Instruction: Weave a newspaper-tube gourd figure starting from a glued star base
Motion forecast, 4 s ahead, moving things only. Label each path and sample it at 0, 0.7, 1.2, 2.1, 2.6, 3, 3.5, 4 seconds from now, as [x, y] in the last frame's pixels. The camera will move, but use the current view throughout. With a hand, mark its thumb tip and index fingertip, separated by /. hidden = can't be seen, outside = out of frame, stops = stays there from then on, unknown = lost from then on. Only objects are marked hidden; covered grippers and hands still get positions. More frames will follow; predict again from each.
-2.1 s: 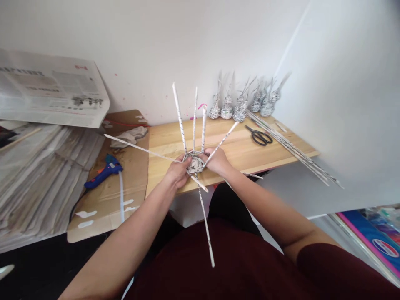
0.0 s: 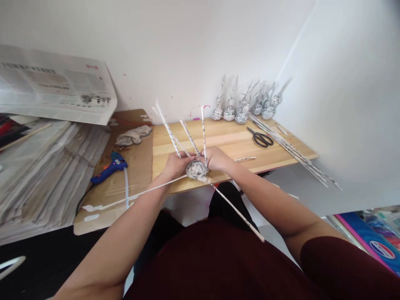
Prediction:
left hand: [198, 158]/[196, 155] [194, 172]/[198, 153] [194, 161]/[198, 153] [200, 165]/[201, 156] [195, 159]/[195, 155] [193, 157]/[193, 154] [190, 156]/[190, 153] [194, 156]/[194, 153]
right hand: [195, 160]/[202, 164] [196, 159]/[202, 163] [194, 161]/[198, 164] [191, 160]/[199, 164] [197, 152]/[202, 158] [206, 152]/[208, 157] [207, 153]/[209, 159] [204, 162]/[199, 162]

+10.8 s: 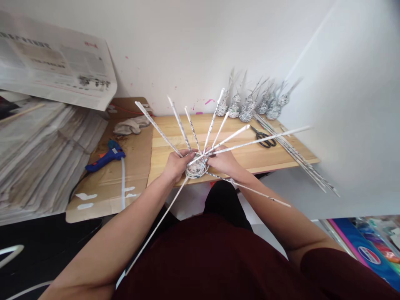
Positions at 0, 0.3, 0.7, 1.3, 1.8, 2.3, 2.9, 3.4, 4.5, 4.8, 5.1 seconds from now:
left hand: [199, 153]/[197, 151] [200, 153]/[198, 150] [200, 153]/[199, 150] [199, 153]/[198, 151] [184, 154]/[187, 144] unknown
right hand: [205, 159]/[202, 159] [202, 158]/[199, 155] [200, 160]/[199, 155] [202, 156]/[201, 156] [201, 155]/[200, 152] [194, 156]/[196, 151] [199, 147]/[201, 150] [200, 151]/[202, 153] [200, 152]/[205, 155] [204, 147]/[203, 146] [209, 139]/[207, 141]

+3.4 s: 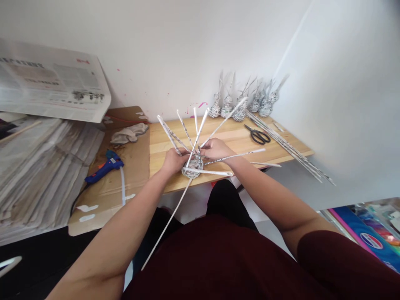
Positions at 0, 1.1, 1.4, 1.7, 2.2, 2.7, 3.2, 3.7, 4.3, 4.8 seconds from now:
right hand: [197, 153]/[198, 155] [197, 155]/[202, 157] [200, 150]/[199, 149] [204, 141]/[202, 143] [204, 141]/[210, 146] [202, 157]/[203, 156] [210, 165]/[207, 152] [210, 164]/[210, 161] [218, 165]/[215, 161] [207, 158]/[204, 153]

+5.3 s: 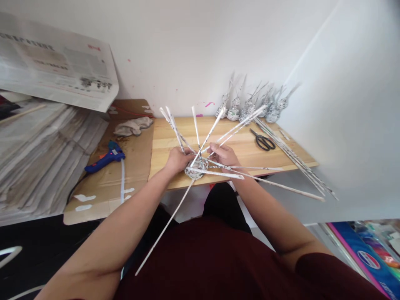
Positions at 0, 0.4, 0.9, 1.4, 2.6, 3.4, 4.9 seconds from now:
left hand: [197, 156]/[197, 155] [198, 156]/[197, 155] [198, 156]/[196, 156] [197, 157]/[197, 155] [181, 160]/[186, 149] [191, 171]/[191, 173] [186, 154]/[185, 152]
right hand: [209, 144]/[206, 149] [213, 150]/[209, 148] [213, 160]/[206, 158] [201, 161]/[206, 168] [198, 154]/[200, 159] [196, 153]/[199, 160] [193, 154]/[196, 160]

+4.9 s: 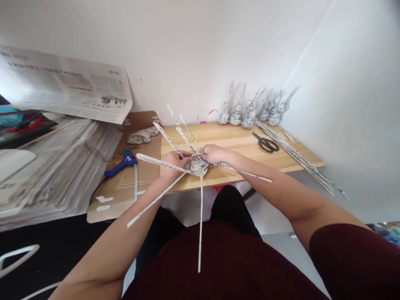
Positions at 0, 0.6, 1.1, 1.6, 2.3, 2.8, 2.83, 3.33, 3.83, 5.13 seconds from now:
half-woven newspaper-tube gourd with long spokes: [198, 165] [198, 165] [197, 165] [198, 162] [193, 165] [192, 172] stops
left hand: [192, 158]/[191, 156] [195, 156]/[195, 157] [195, 155]/[197, 153] [194, 161]/[198, 150] [190, 159]/[193, 153] [195, 166]/[200, 156] [195, 166]/[199, 157] [196, 164]/[198, 159] [198, 164]/[199, 157] [198, 163]/[197, 162]
right hand: [199, 157]/[202, 163] [199, 157]/[200, 162] [198, 156]/[199, 163] [199, 156]/[200, 162] [195, 158]/[198, 164] [194, 167]/[191, 168] [194, 168]/[191, 169] [193, 165]/[186, 163] [194, 161]/[191, 162] [193, 164]/[192, 162]

